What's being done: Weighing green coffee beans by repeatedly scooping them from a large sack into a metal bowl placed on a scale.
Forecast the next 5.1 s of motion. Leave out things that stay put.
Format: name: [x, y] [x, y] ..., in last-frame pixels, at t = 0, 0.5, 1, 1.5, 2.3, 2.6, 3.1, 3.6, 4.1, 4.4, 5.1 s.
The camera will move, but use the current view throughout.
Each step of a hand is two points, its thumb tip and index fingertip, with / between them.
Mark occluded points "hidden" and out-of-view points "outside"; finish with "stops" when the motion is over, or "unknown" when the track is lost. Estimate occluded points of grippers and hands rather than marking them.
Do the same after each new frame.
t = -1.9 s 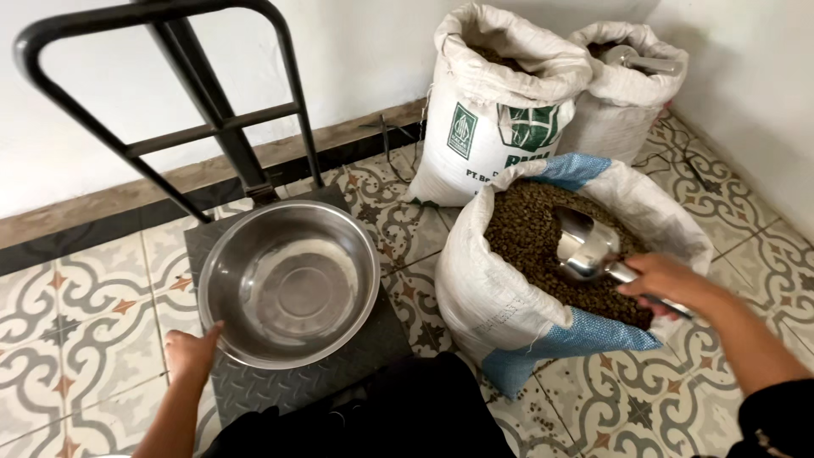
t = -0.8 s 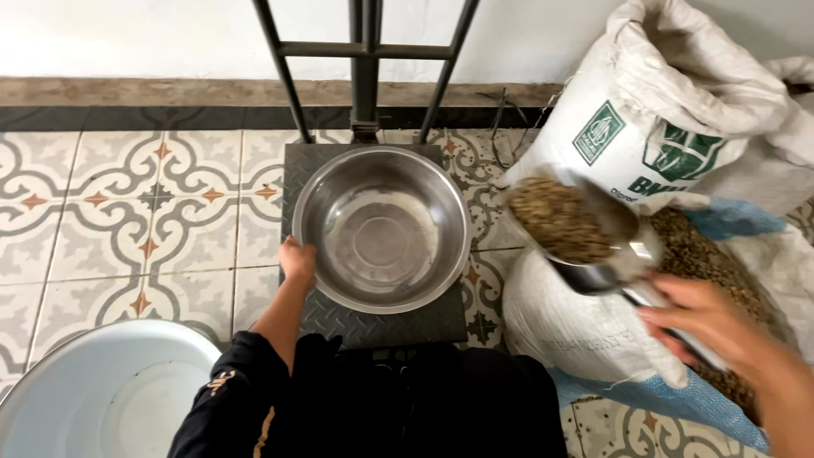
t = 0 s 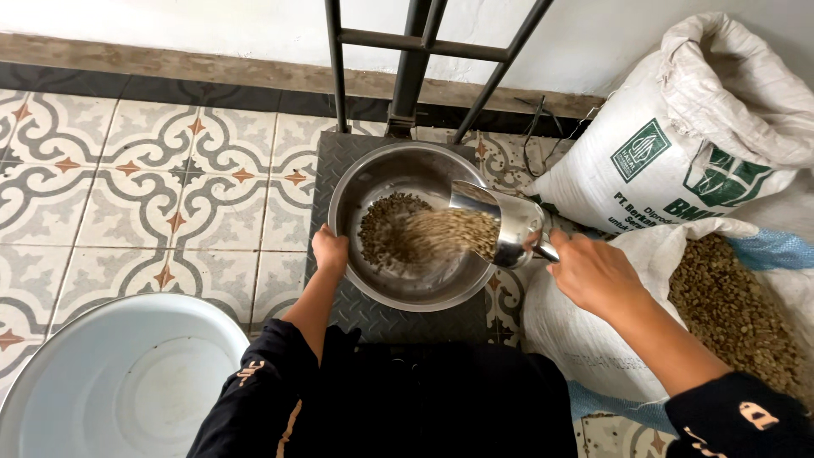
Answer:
metal scoop: [502, 229] [506, 220] [772, 278] [796, 382] outside outside [597, 250] [543, 223] [724, 259] outside [754, 348]
right hand: [554, 267]/[555, 252] [566, 260]/[563, 229] outside outside [805, 442]/[793, 418] outside [657, 312]/[656, 279] [607, 272]/[612, 223] [783, 350]/[799, 313] outside [771, 415]/[764, 401]

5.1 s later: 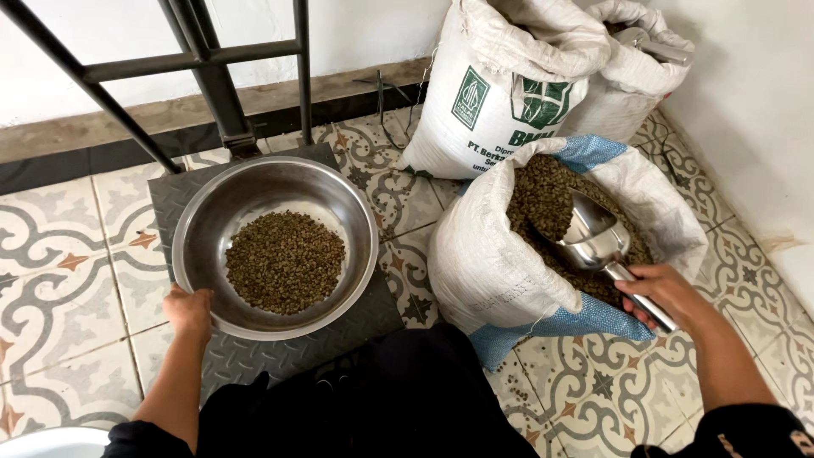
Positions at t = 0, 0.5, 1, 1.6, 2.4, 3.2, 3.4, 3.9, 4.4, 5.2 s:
metal scoop: [595, 242] [653, 229] [519, 211] [360, 194] [667, 238] [602, 246] [620, 241] [602, 204] [417, 211] [475, 159]
right hand: [620, 292]/[615, 281] [673, 300]/[665, 281] [580, 267]/[585, 280] [421, 226]/[420, 184] [734, 302]/[712, 277] [622, 301]/[616, 298] [632, 308]/[622, 293] [639, 276]/[628, 271] [480, 248]/[473, 220] [531, 218]/[536, 174]

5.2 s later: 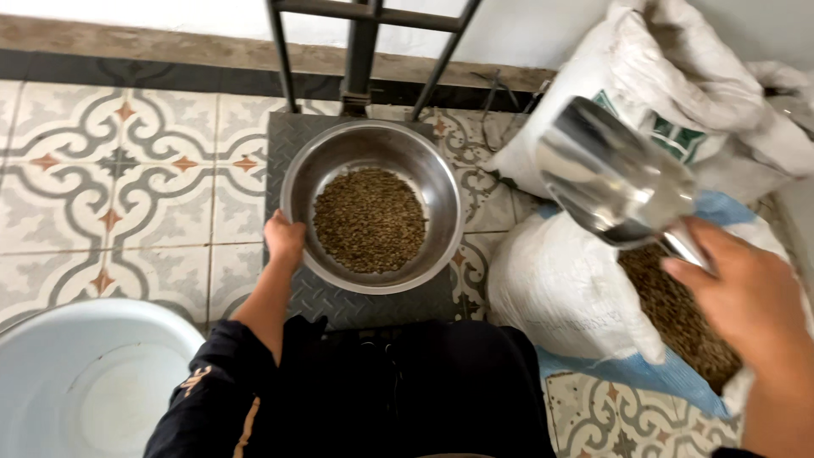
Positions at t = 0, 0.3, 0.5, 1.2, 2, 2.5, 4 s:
metal scoop: [619, 182] [759, 296] [741, 331] [714, 316] [659, 247] [503, 206] [687, 302]
right hand: [665, 258]/[683, 216] outside outside [719, 388]/[709, 384] [712, 333]/[694, 313] [559, 257]/[563, 224] [695, 360]/[685, 358]

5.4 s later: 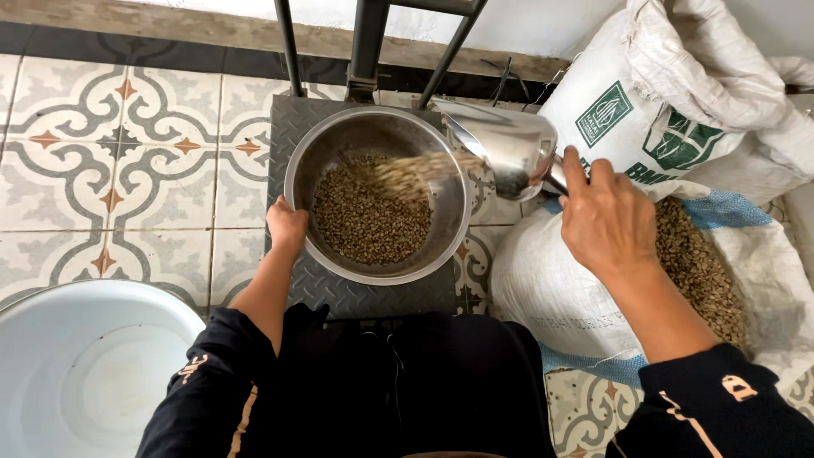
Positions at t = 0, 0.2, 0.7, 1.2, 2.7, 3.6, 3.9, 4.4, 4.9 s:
metal scoop: [506, 150] [565, 146] [749, 341] [690, 306] [502, 201] [678, 219] [766, 336] [688, 302] [753, 312]
right hand: [568, 199]/[572, 156] [618, 211]/[639, 160] outside [705, 366]/[698, 355] [559, 255]/[553, 229] [724, 313]/[730, 269] outside [695, 360]/[688, 364] [762, 396]/[747, 377]

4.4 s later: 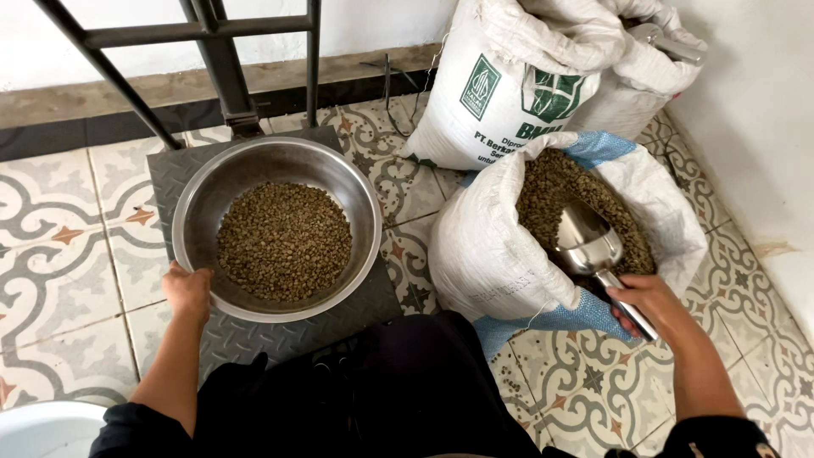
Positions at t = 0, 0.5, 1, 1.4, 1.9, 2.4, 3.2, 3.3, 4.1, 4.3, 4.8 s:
metal scoop: [590, 244] [641, 237] [503, 199] [387, 164] [429, 137] [613, 254] [630, 231] [618, 220] [386, 235] [340, 225] [311, 163]
left hand: [208, 274]/[196, 271] [209, 273]/[197, 267] [209, 272]/[199, 266] [209, 274]/[203, 266] [209, 274]/[201, 265] [211, 273]/[199, 269] [210, 273]/[198, 269] [209, 273]/[198, 265] [207, 271]/[200, 265] [208, 273]/[201, 262] [210, 270]/[193, 254]
right hand: [609, 295]/[606, 300] [667, 310]/[653, 296] [561, 262]/[551, 254] [445, 206]/[453, 181] [483, 195]/[487, 146] [665, 303]/[671, 312] [653, 305]/[643, 286] [649, 297]/[638, 275] [451, 267]/[446, 245] [408, 253]/[406, 230] [375, 198]/[371, 160]

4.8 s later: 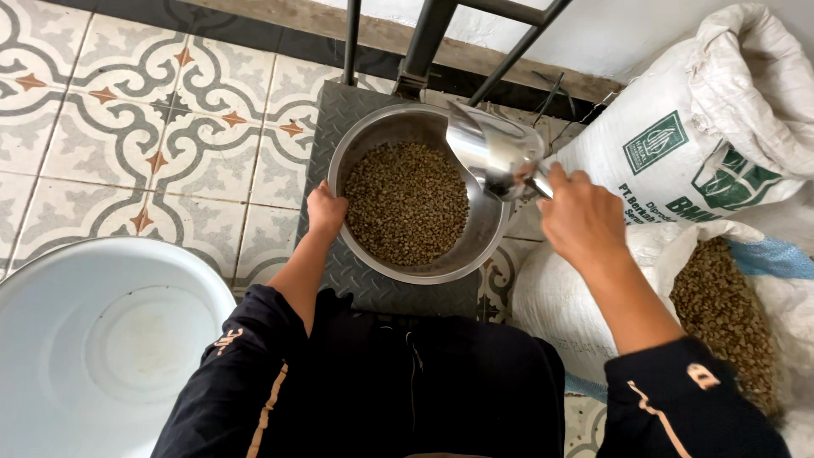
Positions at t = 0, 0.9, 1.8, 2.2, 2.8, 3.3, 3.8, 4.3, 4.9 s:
metal scoop: [497, 153] [722, 357] [790, 342] [659, 273] [496, 219] [492, 161] [778, 315] [718, 346] [765, 372]
right hand: [544, 210]/[555, 174] [746, 429]/[738, 433] [784, 438]/[773, 411] [702, 368]/[689, 350] [547, 275]/[547, 255] [532, 208]/[544, 183] outside [735, 412]/[733, 422] [762, 456]/[744, 435]

